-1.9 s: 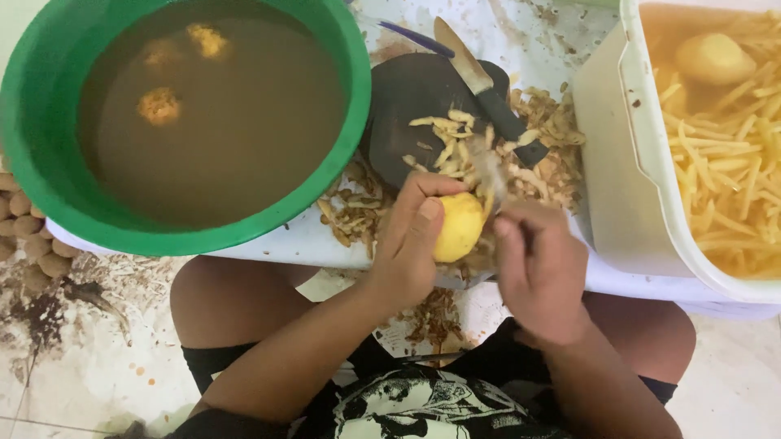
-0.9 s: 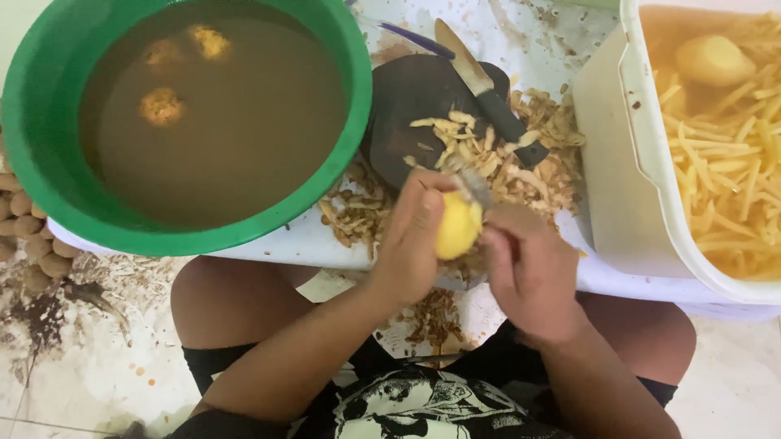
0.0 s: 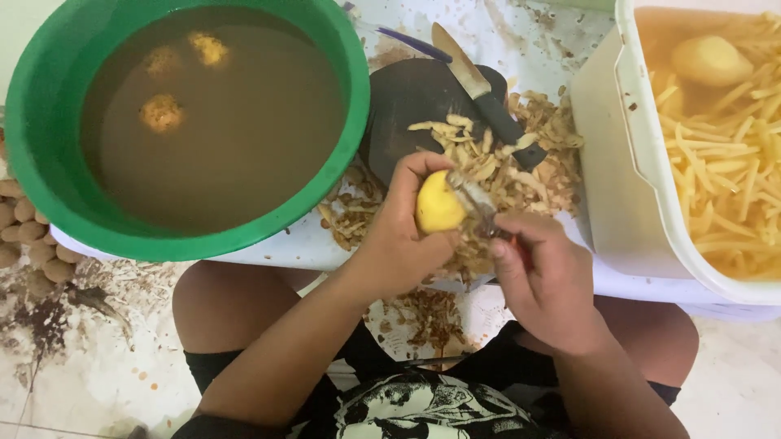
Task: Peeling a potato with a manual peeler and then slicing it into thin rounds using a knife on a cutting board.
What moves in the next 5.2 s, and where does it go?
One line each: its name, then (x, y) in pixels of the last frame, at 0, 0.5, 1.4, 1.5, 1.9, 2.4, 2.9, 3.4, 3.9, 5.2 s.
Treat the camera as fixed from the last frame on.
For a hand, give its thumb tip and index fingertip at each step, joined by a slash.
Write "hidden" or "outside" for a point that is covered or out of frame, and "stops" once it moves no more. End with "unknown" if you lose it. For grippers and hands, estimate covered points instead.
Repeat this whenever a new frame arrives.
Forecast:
peeled yellow potato: (441, 204) (465, 218) (451, 207) (453, 207) (472, 219) (441, 189) (464, 210) (455, 199) (446, 187) (428, 177)
metal peeler with orange handle: (488, 221) (503, 209) (490, 219) (491, 218) (520, 180) (478, 229) (523, 175) (524, 188) (485, 227) (478, 210)
left hand: (453, 243)/(454, 172) (468, 248)/(471, 190) (444, 231)/(453, 183) (445, 231)/(458, 179) (465, 238)/(478, 195) (461, 217)/(441, 168) (462, 236)/(460, 185) (440, 224)/(456, 167) (443, 216)/(440, 153) (418, 174)/(425, 151)
right hand: (500, 242)/(504, 219) (514, 224)/(513, 203) (501, 240)/(508, 215) (505, 238)/(511, 213) (528, 212)/(518, 189) (485, 248)/(494, 224) (536, 214)/(505, 191) (538, 216)/(532, 168) (489, 257)/(508, 209) (487, 239)/(490, 212)

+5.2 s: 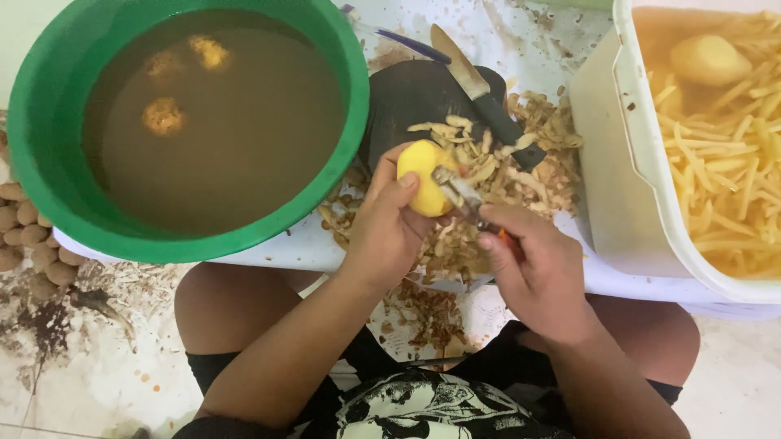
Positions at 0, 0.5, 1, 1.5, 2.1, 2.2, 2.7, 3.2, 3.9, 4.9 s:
peeled yellow potato: (427, 178) (434, 202) (422, 194) (457, 219) (426, 202) (424, 205) (426, 215) (420, 220) (431, 215) (420, 226)
metal peeler with orange handle: (477, 211) (474, 221) (471, 223) (493, 205) (468, 229) (468, 229) (464, 229) (456, 237) (463, 216) (450, 225)
left hand: (417, 176)/(424, 152) (410, 186)/(429, 173) (393, 180)/(410, 166) (437, 216)/(446, 189) (397, 185)/(414, 177) (398, 190)/(413, 177) (416, 209)/(422, 184) (395, 212)/(413, 193) (424, 216)/(420, 183) (392, 216)/(403, 204)
right hand: (486, 240)/(490, 212) (478, 245)/(478, 225) (479, 248)/(480, 230) (498, 230)/(500, 209) (474, 251)/(478, 229) (473, 252)/(480, 231) (478, 262)/(478, 234) (471, 272)/(471, 244) (484, 243)/(475, 225) (463, 247)/(466, 219)

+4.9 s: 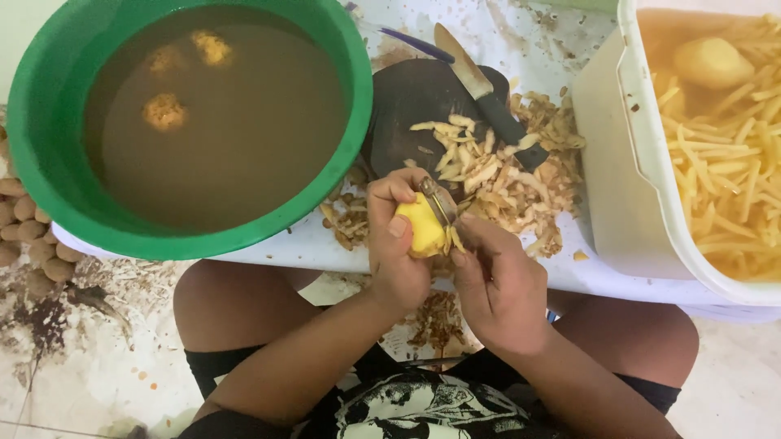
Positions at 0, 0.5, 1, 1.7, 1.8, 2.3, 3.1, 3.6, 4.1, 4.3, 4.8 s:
peeled yellow potato: (422, 226) (426, 211) (427, 191) (427, 181) (422, 182) (434, 193) (426, 186) (438, 193) (463, 211) (439, 196) (441, 189)
metal peeler with orange handle: (451, 224) (464, 224) (507, 179) (493, 211) (473, 212) (474, 217) (478, 214) (474, 219) (529, 182) (515, 192) (505, 209)
left hand: (394, 215)/(405, 203) (404, 205)/(412, 182) (412, 183)/(412, 156) (404, 172)/(410, 148) (399, 171)/(407, 146) (405, 184)/(424, 155) (405, 178)/(417, 148) (418, 187)/(430, 155) (447, 208)/(464, 174) (438, 201)/(433, 163) (452, 203)/(445, 154)
right hand: (464, 248)/(468, 219) (463, 247)/(476, 217) (507, 210)/(496, 185) (492, 224)/(497, 205) (481, 237)/(484, 222) (480, 239)/(482, 226) (487, 239)/(492, 221) (480, 237)/(482, 229) (532, 210)/(506, 200) (521, 216)/(535, 188) (515, 226)/(519, 208)

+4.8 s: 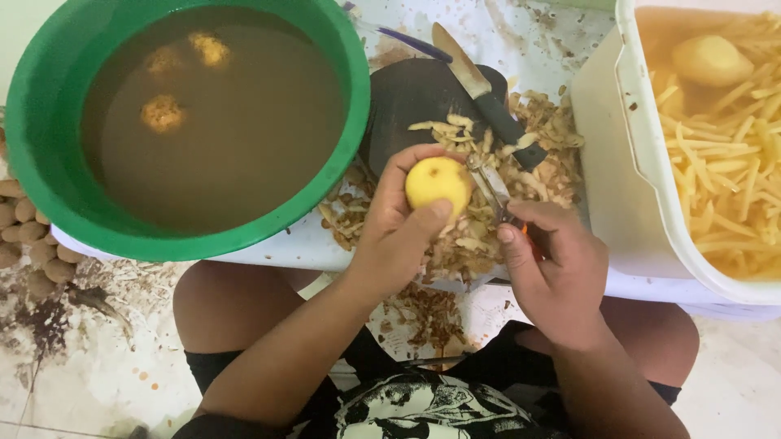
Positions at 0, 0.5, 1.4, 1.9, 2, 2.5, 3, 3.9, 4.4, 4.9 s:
peeled yellow potato: (438, 189) (417, 176) (428, 184) (426, 190) (434, 203) (421, 190) (462, 217) (455, 222) (437, 205) (430, 200)
metal peeler with orange handle: (503, 209) (458, 232) (467, 229) (474, 223) (478, 219) (469, 228) (501, 204) (491, 217) (516, 182) (479, 222)
left hand: (449, 203)/(442, 154) (386, 164)/(412, 157) (399, 178)/(416, 166) (402, 178)/(413, 162) (414, 196)/(420, 173) (397, 182)/(406, 158) (440, 210)/(445, 184) (445, 224)/(455, 183) (422, 209)/(430, 171) (420, 206)/(426, 168)
right hand: (513, 225)/(517, 207) (456, 248)/(464, 234) (469, 246)/(476, 230) (477, 244)/(484, 228) (485, 241)/(489, 223) (468, 247)/(475, 229) (506, 223)/(511, 208) (505, 235)/(510, 224) (523, 207)/(524, 182) (487, 243)/(490, 226)

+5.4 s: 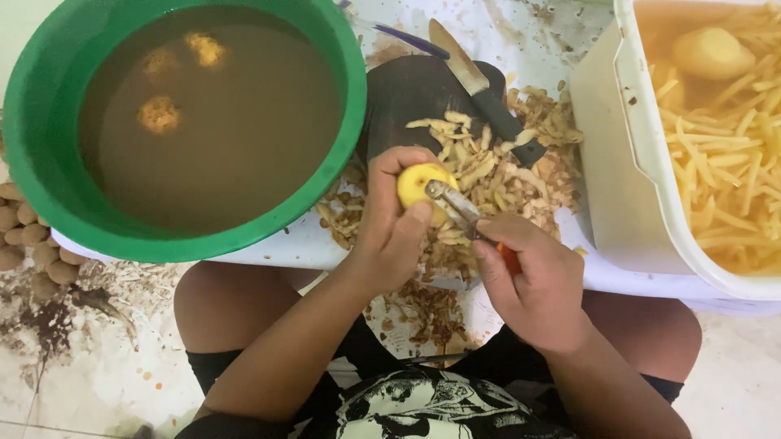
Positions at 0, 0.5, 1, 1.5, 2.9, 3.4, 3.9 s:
peeled yellow potato: (426, 193) (432, 203) (452, 231) (408, 196) (417, 214) (429, 198) (459, 198)
metal peeler with orange handle: (473, 223) (481, 220) (497, 193) (461, 228) (459, 238) (506, 187) (509, 193)
left hand: (421, 201)/(423, 163) (433, 211)/(434, 174) (448, 242)/(461, 200) (387, 170)/(408, 164) (423, 212)/(419, 182) (413, 186)/(425, 165) (460, 212)/(422, 180)
right hand: (481, 241)/(483, 225) (487, 238)/(488, 223) (510, 211)/(501, 185) (466, 249)/(469, 228) (465, 263)/(472, 243) (517, 213)/(508, 186) (517, 229)/(537, 187)

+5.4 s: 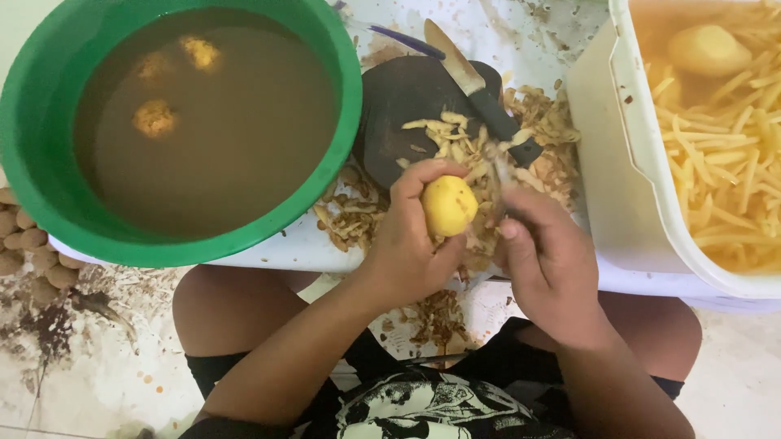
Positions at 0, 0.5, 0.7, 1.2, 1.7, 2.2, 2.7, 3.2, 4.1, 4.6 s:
peeled yellow potato: (449, 206) (439, 202) (439, 200) (431, 196) (458, 223) (439, 207) (433, 209) (448, 224) (419, 196) (400, 204)
metal peeler with orange handle: (506, 195) (502, 201) (489, 206) (478, 228) (497, 219) (485, 236) (480, 236) (511, 186) (506, 199) (502, 196)
left hand: (463, 227)/(453, 173) (462, 218)/(443, 166) (466, 217)/(440, 175) (446, 222)/(413, 138) (481, 244)/(420, 147) (457, 223)/(390, 135) (457, 214)/(362, 161) (463, 230)/(443, 188) (446, 213)/(429, 173) (394, 197)/(418, 175)
right hand: (510, 229)/(499, 197) (502, 222)/(524, 195) (497, 233)/(507, 213) (482, 249)/(492, 229) (497, 239)/(508, 215) (493, 262)/(514, 223) (483, 260)/(512, 219) (518, 223)/(497, 203) (508, 222)/(526, 204) (504, 225)/(508, 202)

